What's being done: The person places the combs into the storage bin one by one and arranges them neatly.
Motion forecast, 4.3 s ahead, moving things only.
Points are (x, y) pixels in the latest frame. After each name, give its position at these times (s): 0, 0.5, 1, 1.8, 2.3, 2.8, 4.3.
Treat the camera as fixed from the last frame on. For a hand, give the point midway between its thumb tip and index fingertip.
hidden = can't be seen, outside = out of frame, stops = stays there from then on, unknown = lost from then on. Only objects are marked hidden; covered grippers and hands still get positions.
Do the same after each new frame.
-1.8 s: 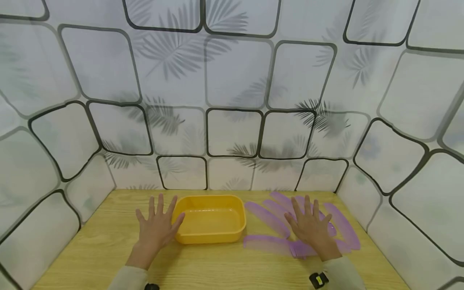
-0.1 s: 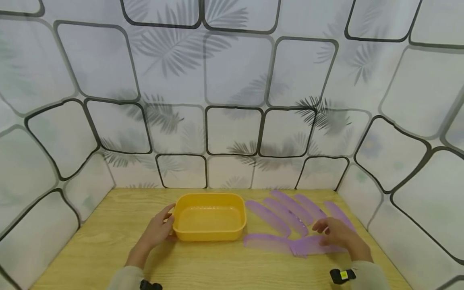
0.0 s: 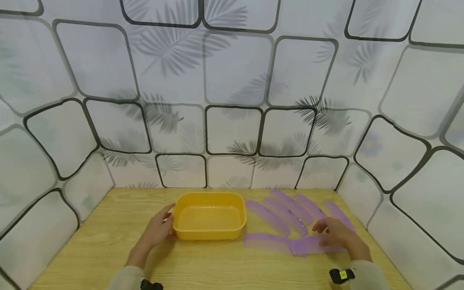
translucent purple comb: (318, 245) (317, 244) (318, 245) (321, 245) (321, 241) (317, 235) (281, 210)
right hand: (316, 236) (318, 239) (317, 241) (318, 238) (314, 232) (310, 224) (277, 198)

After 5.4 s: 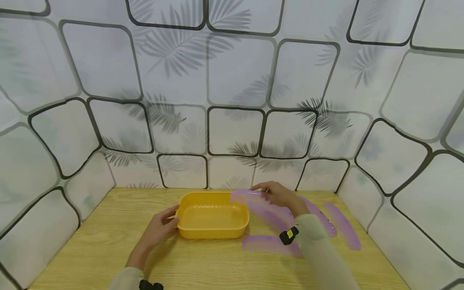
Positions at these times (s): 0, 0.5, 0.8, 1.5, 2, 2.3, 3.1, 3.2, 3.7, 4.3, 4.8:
translucent purple comb: (261, 204) (251, 202) (245, 202) (237, 206) (228, 207) (227, 208) (218, 212) (217, 213) (214, 217) (213, 220) (212, 221)
right hand: (256, 192) (247, 193) (241, 193) (233, 197) (227, 198) (225, 200) (217, 204) (216, 205) (211, 210) (212, 214) (210, 215)

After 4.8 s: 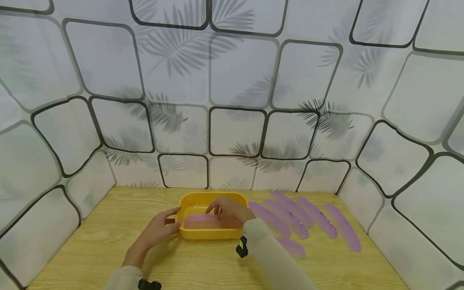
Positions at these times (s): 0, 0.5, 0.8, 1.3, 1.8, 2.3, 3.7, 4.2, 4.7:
translucent purple comb: (291, 247) (291, 247) (291, 247) (291, 247) (291, 247) (291, 247) (291, 247) (291, 247) (275, 249)
right hand: (211, 215) (212, 218) (212, 218) (219, 212) (243, 217) (259, 226) (268, 234) (270, 237) (270, 240)

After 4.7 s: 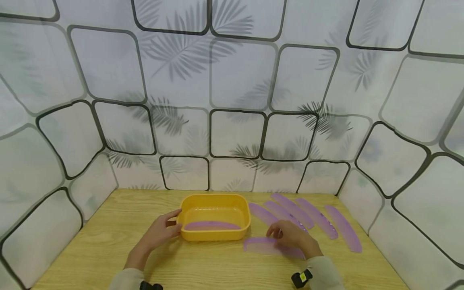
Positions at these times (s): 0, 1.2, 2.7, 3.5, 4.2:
translucent purple comb: (275, 246) (280, 243) (276, 234) (270, 223) (259, 217)
right hand: (270, 241) (275, 240) (273, 231) (266, 219) (254, 211)

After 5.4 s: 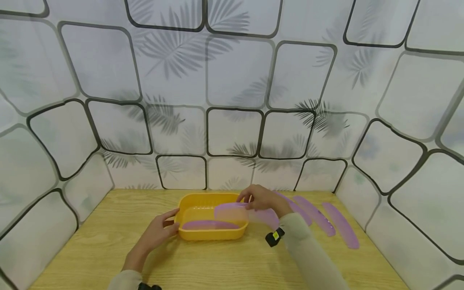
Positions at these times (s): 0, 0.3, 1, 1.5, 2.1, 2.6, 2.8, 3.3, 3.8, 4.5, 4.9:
translucent purple comb: (246, 213) (244, 213) (236, 212) (233, 210) (229, 210) (225, 208) (223, 208) (216, 208) (214, 208) (215, 211) (214, 213)
right hand: (240, 205) (237, 205) (230, 203) (227, 202) (224, 201) (221, 200) (219, 200) (213, 199) (211, 200) (213, 204) (213, 205)

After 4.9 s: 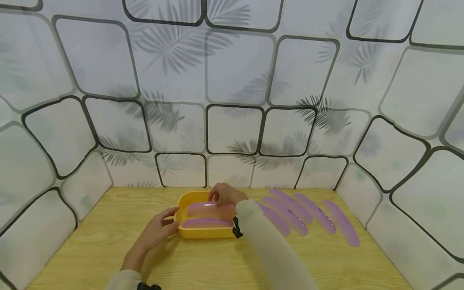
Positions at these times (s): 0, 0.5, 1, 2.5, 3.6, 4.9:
right hand: (213, 203) (211, 203) (211, 204) (221, 195) (247, 195) (257, 206)

